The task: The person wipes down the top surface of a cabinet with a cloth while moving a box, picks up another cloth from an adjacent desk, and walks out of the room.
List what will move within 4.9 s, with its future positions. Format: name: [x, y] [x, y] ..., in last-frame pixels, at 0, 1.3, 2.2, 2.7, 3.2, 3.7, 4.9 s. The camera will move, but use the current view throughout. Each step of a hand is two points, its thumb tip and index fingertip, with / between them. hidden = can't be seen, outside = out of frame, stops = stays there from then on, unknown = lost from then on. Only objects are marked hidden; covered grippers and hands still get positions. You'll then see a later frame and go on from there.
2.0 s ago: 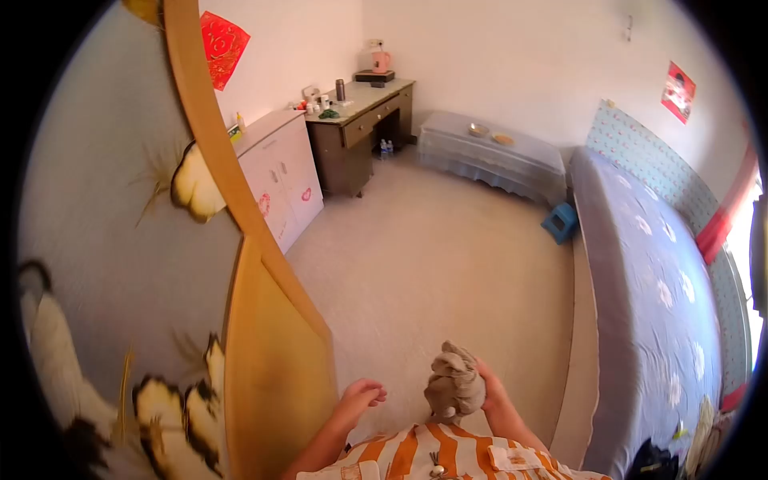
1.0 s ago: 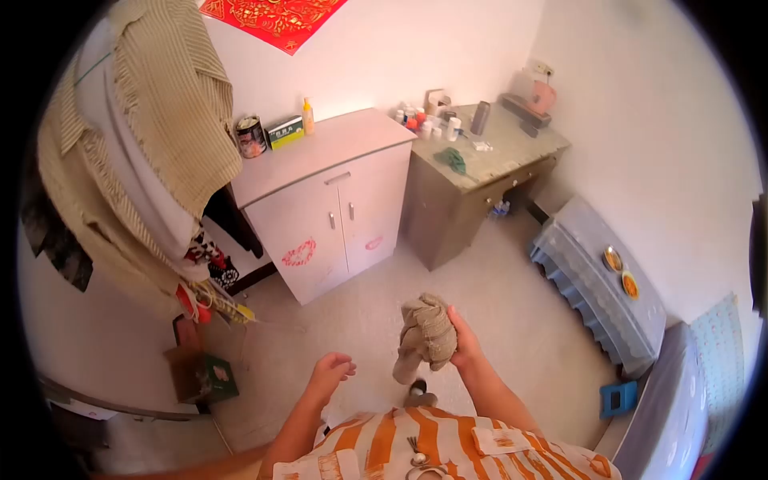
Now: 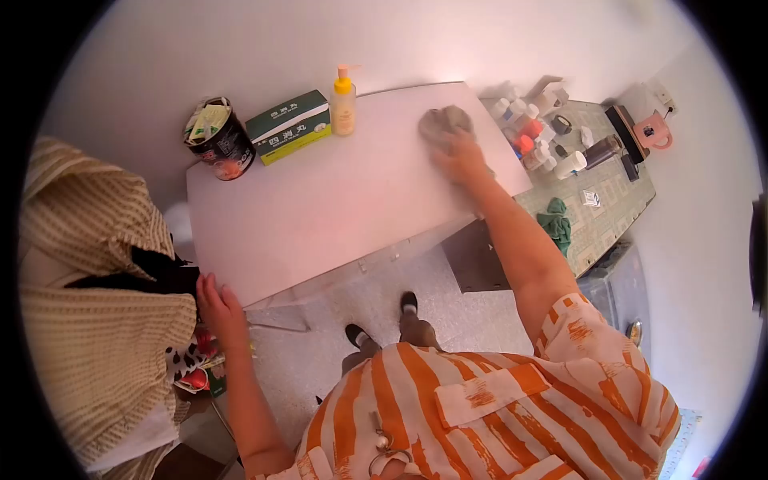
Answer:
gray-beige cloth: [445, 130] [450, 113] [393, 128] [404, 182] [453, 170] [459, 189] [499, 172]
left hand: [223, 289]/[211, 274] [212, 285]/[204, 275] [212, 284]/[204, 274] [212, 283]/[205, 271] [213, 282]/[205, 270] [478, 127]/[485, 111] [348, 325]/[352, 314]
right hand: [434, 155]/[442, 137] [446, 128]/[443, 111] [380, 137]/[378, 127] [389, 203]/[382, 199] [467, 188]/[461, 172] [448, 212]/[445, 195] [501, 163]/[509, 149]

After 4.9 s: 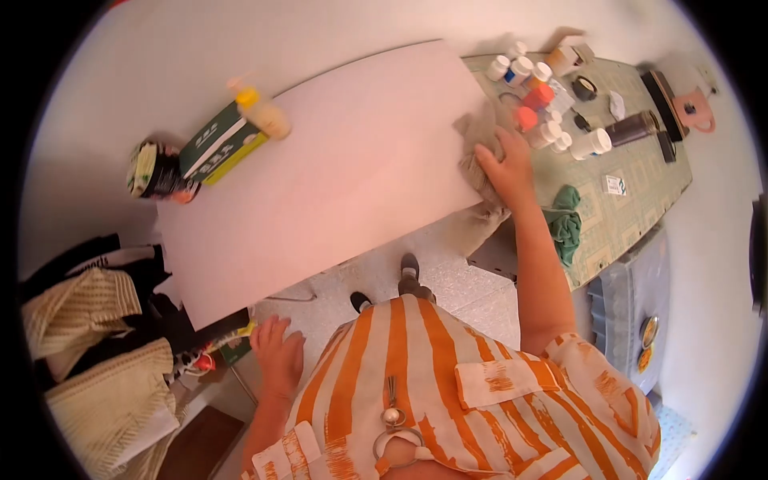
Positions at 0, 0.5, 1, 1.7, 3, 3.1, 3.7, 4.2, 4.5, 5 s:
gray-beige cloth: [482, 162] [267, 342] [297, 221] [338, 193] [195, 228] [200, 238] [367, 191] [330, 193] [325, 189] [315, 189]
black can filled with packets: [162, 173] [162, 173] [162, 173] [163, 171] [133, 254] [131, 251] [146, 213] [151, 197] stops
green medicine box: [223, 144] [223, 144] [223, 144] [223, 144] [223, 144] [223, 144] [223, 144] [223, 144] [226, 136] [220, 207]
left hand: [299, 343]/[301, 334] [249, 356]/[247, 356] [188, 320]/[183, 312] [162, 177]/[117, 176] [120, 272]/[86, 271] [119, 270]/[85, 269] [135, 219]/[100, 221] [144, 210]/[105, 218] [216, 147]/[202, 112] [223, 227]/[204, 182]
right hand: [484, 150]/[498, 129] [263, 353]/[250, 348] [294, 243]/[284, 209] [344, 207]/[335, 177] [173, 231]/[170, 214] [178, 249]/[173, 234] [370, 199]/[364, 175] [342, 217]/[330, 193] [336, 214]/[323, 189] [320, 218]/[304, 182]

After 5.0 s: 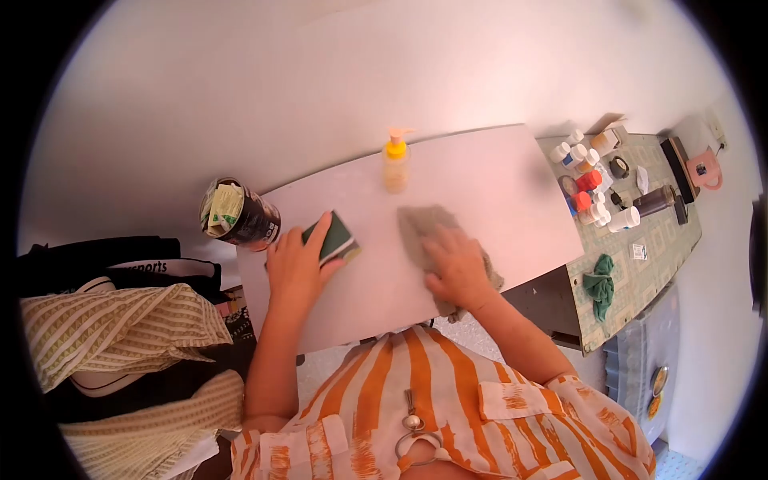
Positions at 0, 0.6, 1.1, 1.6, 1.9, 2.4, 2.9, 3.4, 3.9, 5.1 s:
gray-beige cloth: [434, 246] [344, 232] [363, 239] [371, 239] [379, 259] [381, 243] [385, 232] [387, 234] [396, 259] [415, 254]
green medicine box: [322, 244] [287, 264] [278, 274] [279, 267] [275, 271] stops
left hand: [338, 265]/[329, 217] [302, 285]/[280, 240] [311, 264]/[295, 236] [279, 291]/[273, 276] [260, 310]/[257, 296] unknown
right hand: [434, 272]/[427, 239] [325, 216]/[321, 201] [341, 216]/[340, 202] [345, 206]/[347, 187] [357, 228]/[356, 205] [344, 202]/[348, 183] [345, 198]/[351, 180] [344, 200]/[351, 181] [378, 246]/[372, 220] [393, 263]/[380, 238]

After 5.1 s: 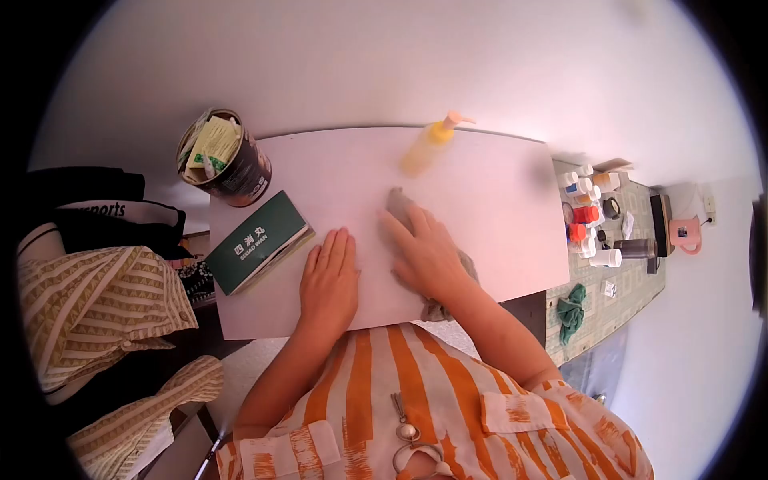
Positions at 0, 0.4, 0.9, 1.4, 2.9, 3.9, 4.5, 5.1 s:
gray-beige cloth: [426, 250] [396, 235] [392, 235] [390, 229] [485, 259] stops
left hand: [356, 271]/[352, 240] [331, 294]/[327, 265] [331, 292]/[328, 264] [332, 293]/[328, 264] [335, 189]/[341, 172] [328, 169]/[319, 172] [329, 168]/[321, 170] [329, 175]/[320, 174]
right hand: [399, 253]/[392, 223] [355, 199]/[343, 176] [358, 207]/[345, 185] [348, 187]/[336, 167] [471, 251]/[470, 228] stops

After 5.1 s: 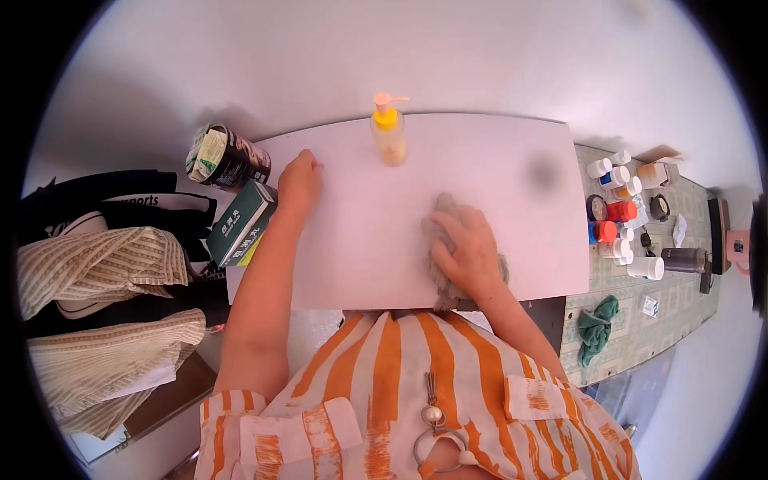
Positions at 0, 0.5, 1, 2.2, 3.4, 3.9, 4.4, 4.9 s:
gray-beige cloth: [457, 254] [456, 257] [451, 259] [456, 257] [460, 264] [421, 208] [418, 206] [453, 257]
yellow pump bottle: [388, 132] [388, 132] [388, 132] [388, 132] [472, 146] [479, 150] stops
left hand: [319, 167]/[312, 166] [314, 157]/[309, 156] [359, 163]/[355, 160] [362, 146]/[358, 146] [480, 174]/[468, 137] [349, 185]/[347, 165] [347, 160]/[343, 154] [379, 148]/[368, 148]
right hand: [442, 241]/[440, 216] [442, 242]/[440, 218] [438, 241]/[436, 218] [441, 239]/[442, 219] [435, 237]/[437, 204] [382, 171]/[379, 151] [383, 169]/[374, 154] [439, 237]/[436, 213]

